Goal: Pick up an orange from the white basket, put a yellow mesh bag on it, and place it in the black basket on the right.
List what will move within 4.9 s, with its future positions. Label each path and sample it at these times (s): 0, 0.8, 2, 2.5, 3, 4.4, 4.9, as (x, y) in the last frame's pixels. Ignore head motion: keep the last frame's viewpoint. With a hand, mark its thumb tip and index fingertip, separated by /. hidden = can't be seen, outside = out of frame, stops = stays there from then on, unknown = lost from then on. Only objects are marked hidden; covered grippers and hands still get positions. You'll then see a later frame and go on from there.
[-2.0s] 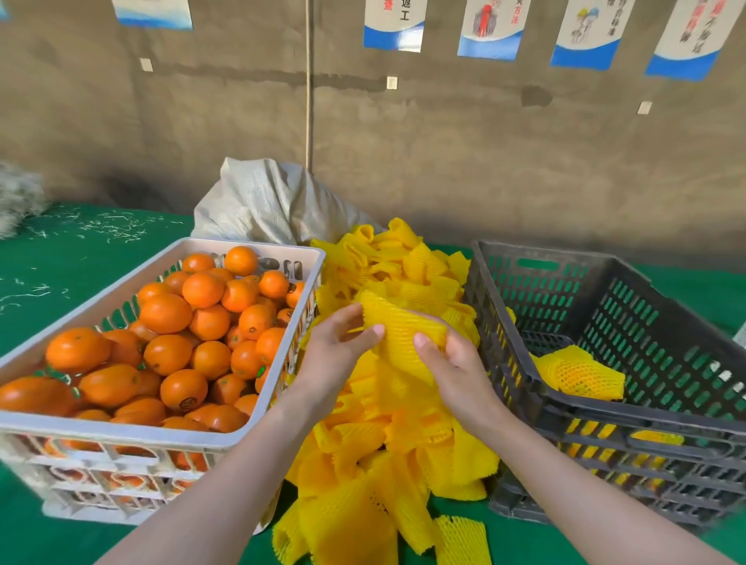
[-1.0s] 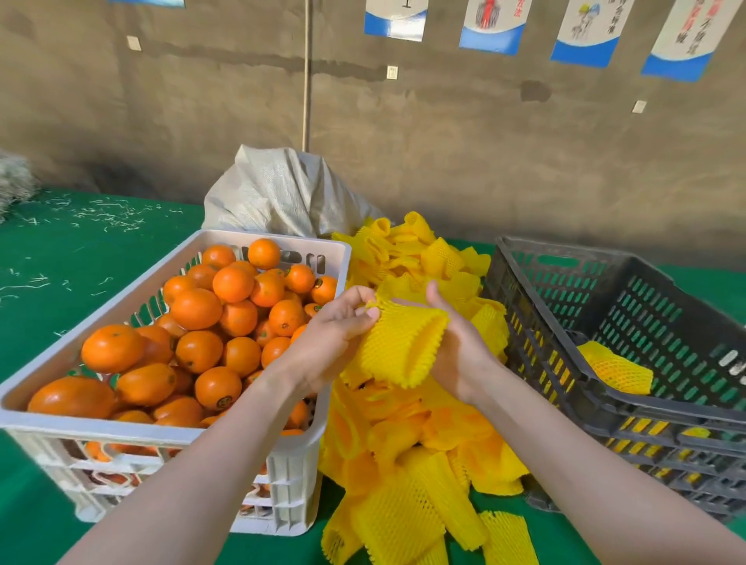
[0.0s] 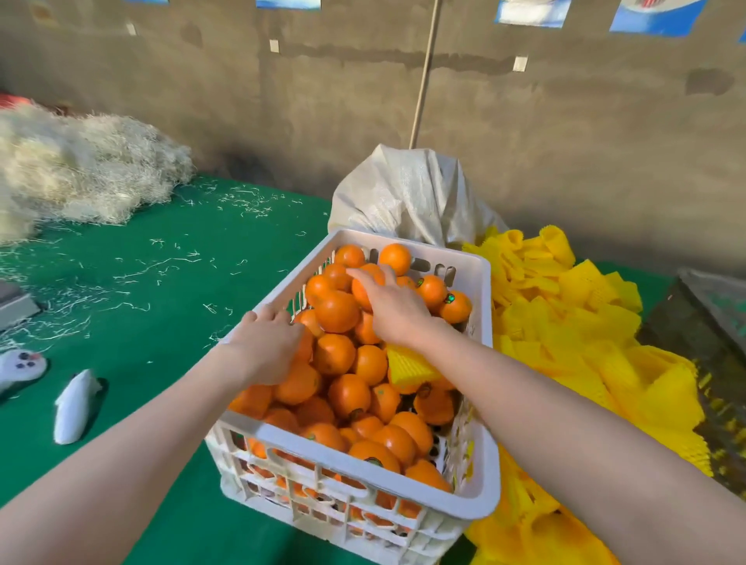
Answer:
yellow foam mesh sleeve: (410, 366) (472, 393) (456, 362) (397, 302) (429, 310) (439, 332) (516, 372)
orange: (432, 291) (432, 291) (432, 291) hidden hidden (411, 279) (443, 310)
orange: (296, 344) (345, 392) (352, 431) (352, 431) (352, 431) hidden hidden
orange: (368, 285) (381, 372) (411, 403) (411, 403) (411, 403) hidden hidden
left hand: (280, 353)/(292, 333) (361, 381)/(372, 347) (378, 345)/(364, 352) (384, 295)/(360, 271) (383, 298)/(355, 279) (366, 357)/(342, 352) (465, 324)/(453, 286)
right hand: (375, 317)/(350, 273) (385, 393)/(362, 341) (389, 364)/(382, 365) (376, 259)/(410, 244) (386, 259)/(392, 261) (396, 287)/(418, 263) (440, 304)/(435, 301)

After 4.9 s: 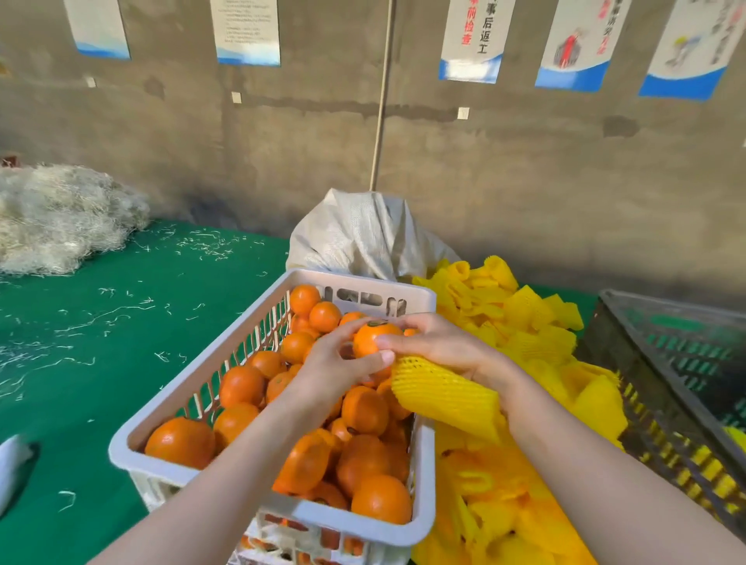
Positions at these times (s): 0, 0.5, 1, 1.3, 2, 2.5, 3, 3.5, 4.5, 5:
yellow foam mesh sleeve: (446, 396) (699, 520) outside (699, 517) (680, 500) (646, 480) (640, 482) (673, 509) (655, 469) outside
orange: (375, 343) (561, 416) (713, 473) (681, 469) (680, 482) (673, 496) (672, 502) (693, 520) (688, 490) outside
left hand: (394, 355)/(387, 320) (550, 394)/(533, 364) (740, 486)/(652, 404) (637, 439)/(630, 411) (597, 404)/(642, 426) (576, 387)/(584, 455) (608, 394)/(611, 451) (682, 478)/(669, 473) (642, 433)/(623, 408) (596, 406)/(612, 426)
right hand: (374, 338)/(372, 335) (605, 343)/(602, 395) (720, 374)/(699, 416) (697, 401)/(659, 421) (685, 412)/(686, 469) (673, 414)/(608, 425) (628, 417)/(588, 412) (661, 420)/(697, 476) (626, 479)/(623, 417) (725, 376)/outside

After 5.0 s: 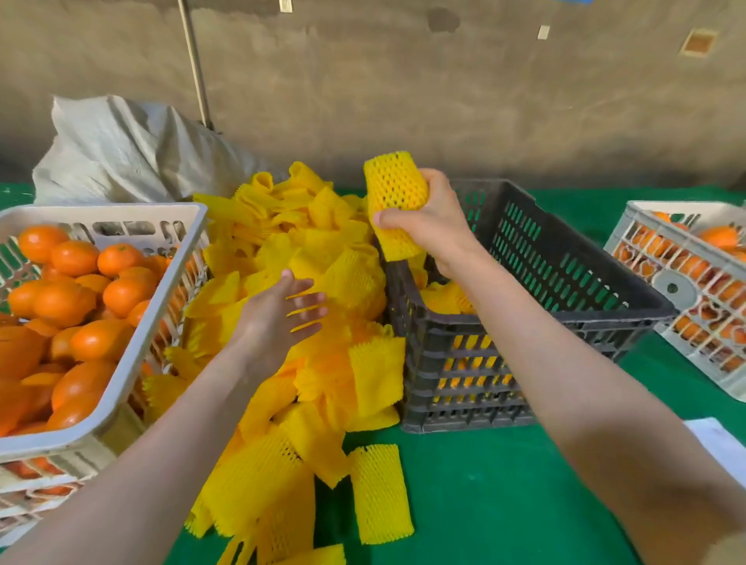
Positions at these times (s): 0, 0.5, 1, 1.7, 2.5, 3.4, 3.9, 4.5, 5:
yellow foam mesh sleeve: (396, 204) (416, 266) (413, 268) hidden hidden hidden hidden hidden hidden
yellow foam mesh sleeve: hidden hidden hidden hidden (146, 332) (152, 351) (192, 372) (228, 322) (213, 308)
orange: hidden hidden hidden hidden (96, 328) (87, 292) (157, 277) (184, 274) (200, 298)
left hand: (292, 270)/(317, 285) (313, 275)/(326, 273) (283, 272)/(292, 270) (222, 294)/(229, 290) (80, 324)/(109, 316) (47, 266)/(96, 248) (126, 259)/(191, 264) (131, 251)/(192, 249) (143, 262)/(208, 266)
right hand: (370, 217)/(404, 175) (438, 289)/(424, 267) (426, 249)/(416, 219) (290, 321)/(306, 304) (130, 298)/(103, 275) (113, 324)/(127, 309) (160, 329)/(155, 343) (217, 268)/(220, 285) (234, 243)/(230, 266)

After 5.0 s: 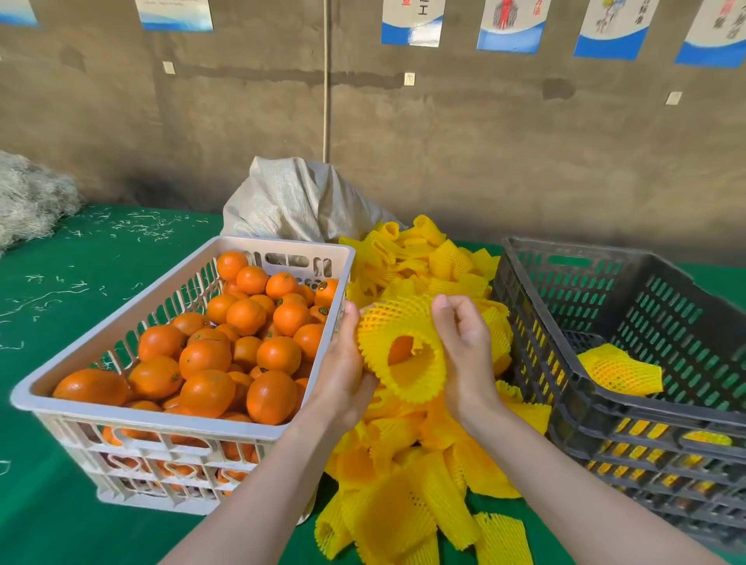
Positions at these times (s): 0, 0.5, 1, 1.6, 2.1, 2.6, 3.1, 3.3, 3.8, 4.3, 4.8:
yellow foam mesh sleeve: (402, 346) (421, 337) (421, 341) (418, 342) (425, 339) (443, 342) (543, 308) (595, 290) (544, 331) hidden hidden
orange: (393, 335) (400, 325) (416, 338) (423, 330) (425, 339) (443, 341) (548, 303) (597, 286) hidden hidden hidden
left hand: (354, 299)/(388, 307) (356, 295)/(370, 331) (369, 301)/(377, 328) (386, 286)/(415, 323) (436, 315)/(446, 321) (450, 312)/(443, 309) (479, 295)/(503, 315) (513, 315)/(525, 325) (499, 322)/(509, 322) (416, 303)/(425, 302) (317, 306)/(325, 304)
right hand: (438, 295)/(430, 314) (427, 318)/(422, 310) (430, 304)/(412, 311) (442, 288)/(432, 312) (448, 292)/(451, 314) (456, 333)/(447, 279) (520, 294)/(554, 260) (569, 279)/(614, 251) (568, 359)/(538, 319) (470, 306)/(463, 281) (428, 328)/(427, 313)

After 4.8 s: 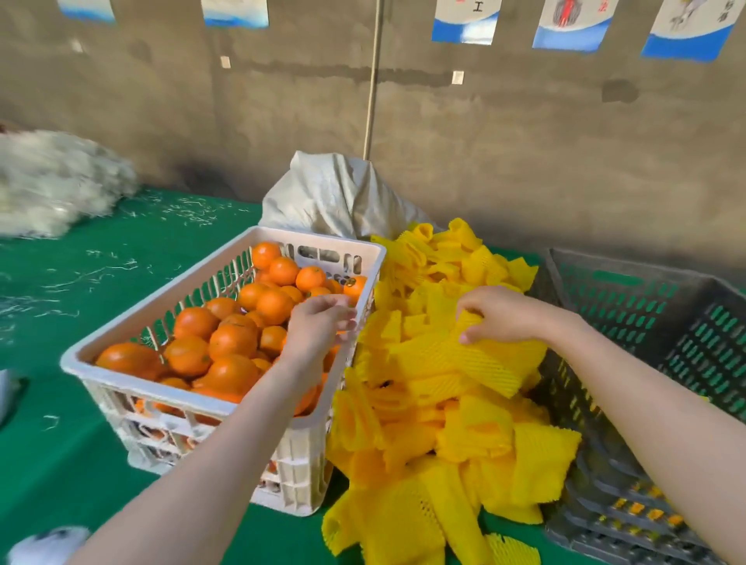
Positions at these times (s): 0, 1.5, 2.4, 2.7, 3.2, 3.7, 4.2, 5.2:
yellow foam mesh sleeve: (495, 355) (407, 376) (443, 382) (460, 378) (485, 371) (489, 360) (478, 358) (488, 364)
orange: hidden (387, 295) hidden hidden (454, 331) (449, 336) (462, 344) (476, 346)
left hand: (344, 303)/(351, 302) (385, 280)/(367, 271) unknown
right hand: (454, 337)/(455, 320) (416, 334)/(418, 343) (443, 323)/(418, 312) unknown

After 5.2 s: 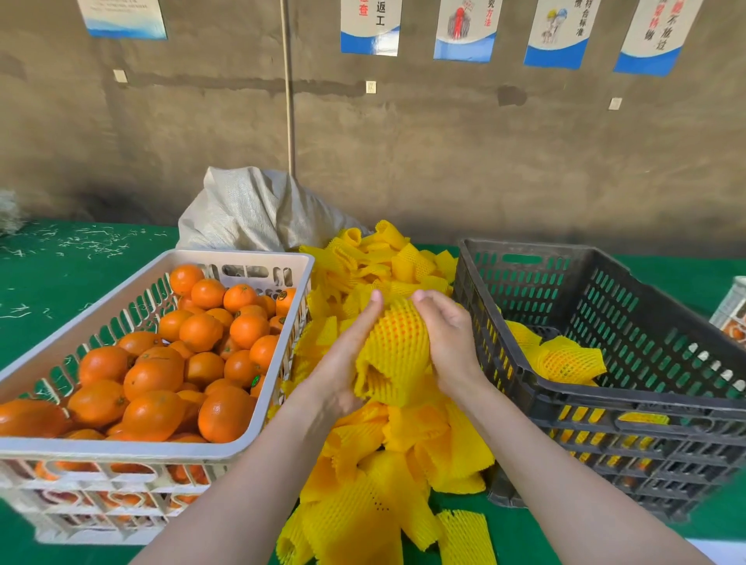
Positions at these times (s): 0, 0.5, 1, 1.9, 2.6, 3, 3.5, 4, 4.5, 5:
yellow foam mesh sleeve: (394, 352) (400, 356) (428, 347) (512, 301) (613, 378) (610, 372) stops
orange: (396, 338) (404, 344) (421, 337) (499, 292) hidden hidden hidden hidden hidden hidden
yellow foam mesh sleeve: hidden hidden hidden hidden hidden hidden (476, 452) (368, 358) (291, 339) (321, 353)
orange: hidden hidden hidden hidden hidden hidden hidden (260, 356) (246, 351) (252, 354)
left hand: (381, 292)/(415, 312) (396, 305)/(418, 317) (430, 309)/(427, 292) (433, 264)/(446, 273) (534, 308)/(546, 305) (500, 305)/(509, 305) (379, 320)/(388, 319) (363, 351)/(344, 356) (260, 322)/(266, 345) (265, 379)/(258, 330)
right hand: (417, 290)/(405, 313) (415, 286)/(426, 319) (429, 322)/(417, 307) (478, 293)/(495, 271) (601, 395)/(579, 360) (542, 317)/(546, 297) (460, 449)/(464, 411) (360, 337)/(365, 318) (300, 305)/(294, 295) (316, 314)/(298, 312)

